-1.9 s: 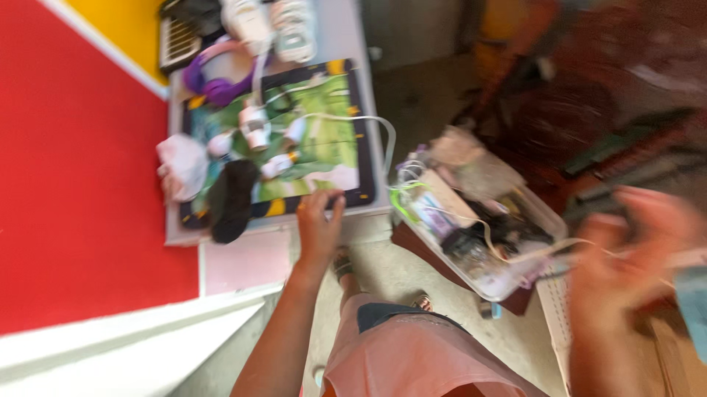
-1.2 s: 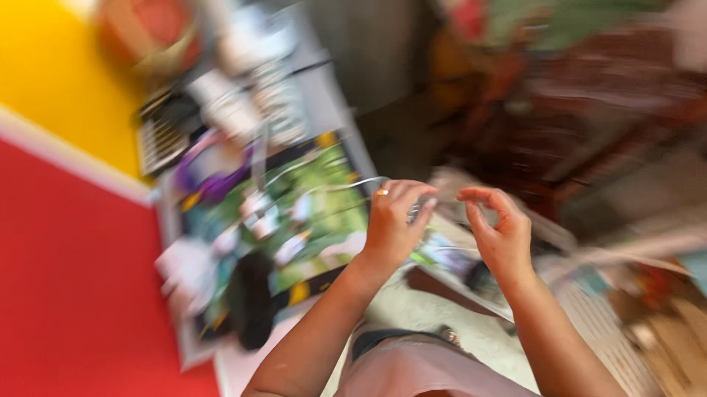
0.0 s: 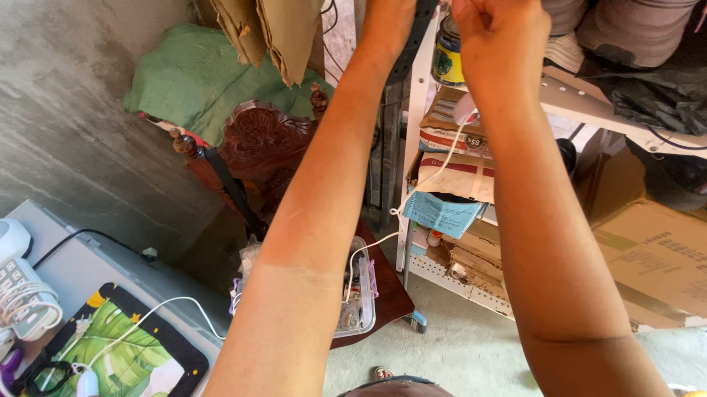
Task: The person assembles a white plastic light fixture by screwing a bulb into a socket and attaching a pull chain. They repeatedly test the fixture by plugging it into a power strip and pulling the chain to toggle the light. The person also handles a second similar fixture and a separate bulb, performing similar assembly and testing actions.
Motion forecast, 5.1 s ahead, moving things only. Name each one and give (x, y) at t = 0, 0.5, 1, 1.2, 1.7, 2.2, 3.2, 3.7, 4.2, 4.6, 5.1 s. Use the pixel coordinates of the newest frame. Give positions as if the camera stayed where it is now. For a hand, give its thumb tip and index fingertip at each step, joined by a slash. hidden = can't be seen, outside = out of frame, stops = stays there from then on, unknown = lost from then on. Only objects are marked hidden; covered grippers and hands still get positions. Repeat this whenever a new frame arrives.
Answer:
white lamp cord with plug, switch and socket: (425, 182) (420, 226) (189, 321) (145, 363) (142, 385) (130, 383) (140, 355) stops
round white light bulb: outside outside outside outside outside outside outside outside outside (184, 362) (252, 329)
left hand: outside (362, 74)/(365, 67) (245, 310)/(263, 304) (210, 346)/(225, 342) outside outside outside outside outside (190, 369)/(183, 350) (258, 335)/(255, 319)
right hand: (461, 5)/(465, 5) (431, 93)/(430, 95) (108, 296)/(109, 282) (95, 357)/(95, 344) (128, 344)/(134, 336) (115, 368)/(112, 362) outside outside (345, 324)/(341, 316) (381, 283)/(378, 278) (377, 289)/(370, 273)

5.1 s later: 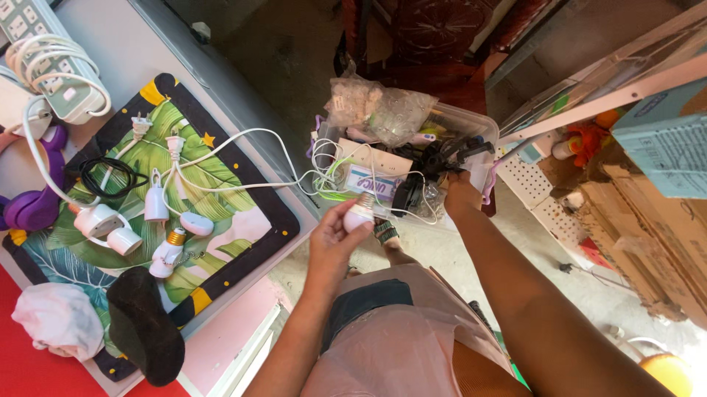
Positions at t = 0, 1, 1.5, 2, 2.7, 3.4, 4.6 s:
round white light bulb: (359, 215) (352, 257) (284, 291) (281, 299) (291, 281) (337, 232) (459, 202)
cream plug-in socket with red label: (455, 176) (403, 215) (330, 253) (321, 255) (337, 238) (375, 197) (490, 206)
left hand: (368, 225)/(358, 201) (357, 272)/(342, 241) (291, 295)/(282, 274) (288, 333)/(258, 307) (306, 332)/(257, 291) (354, 269)/(330, 234) (469, 244)/(465, 181)
right hand: (452, 195)/(450, 175) (412, 235)/(407, 201) (341, 260)/(325, 219) (332, 251)/(322, 231) (352, 238)/(341, 215) (391, 194)/(378, 175) (517, 205)/(499, 190)

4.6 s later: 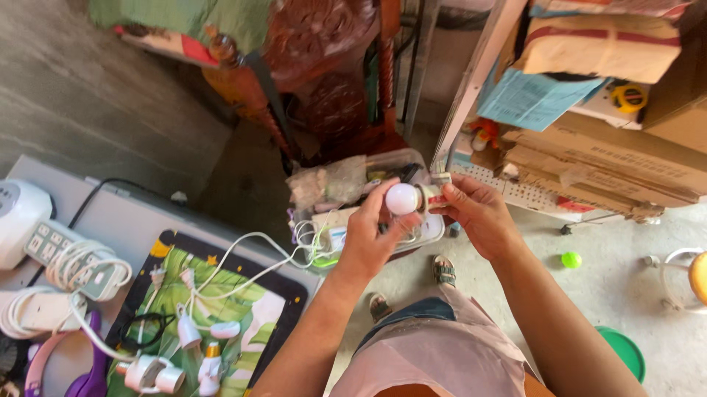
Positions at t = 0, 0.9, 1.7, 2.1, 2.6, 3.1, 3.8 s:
round white light bulb: (403, 200) (560, 84) outside outside outside outside outside
cream plug-in socket with red label: (434, 194) (580, 74) outside outside outside outside outside
left hand: (417, 222)/(396, 184) (594, 94)/(594, 45) outside outside outside outside outside
right hand: (449, 184)/(436, 181) (601, 78)/(597, 63) outside outside outside outside outside

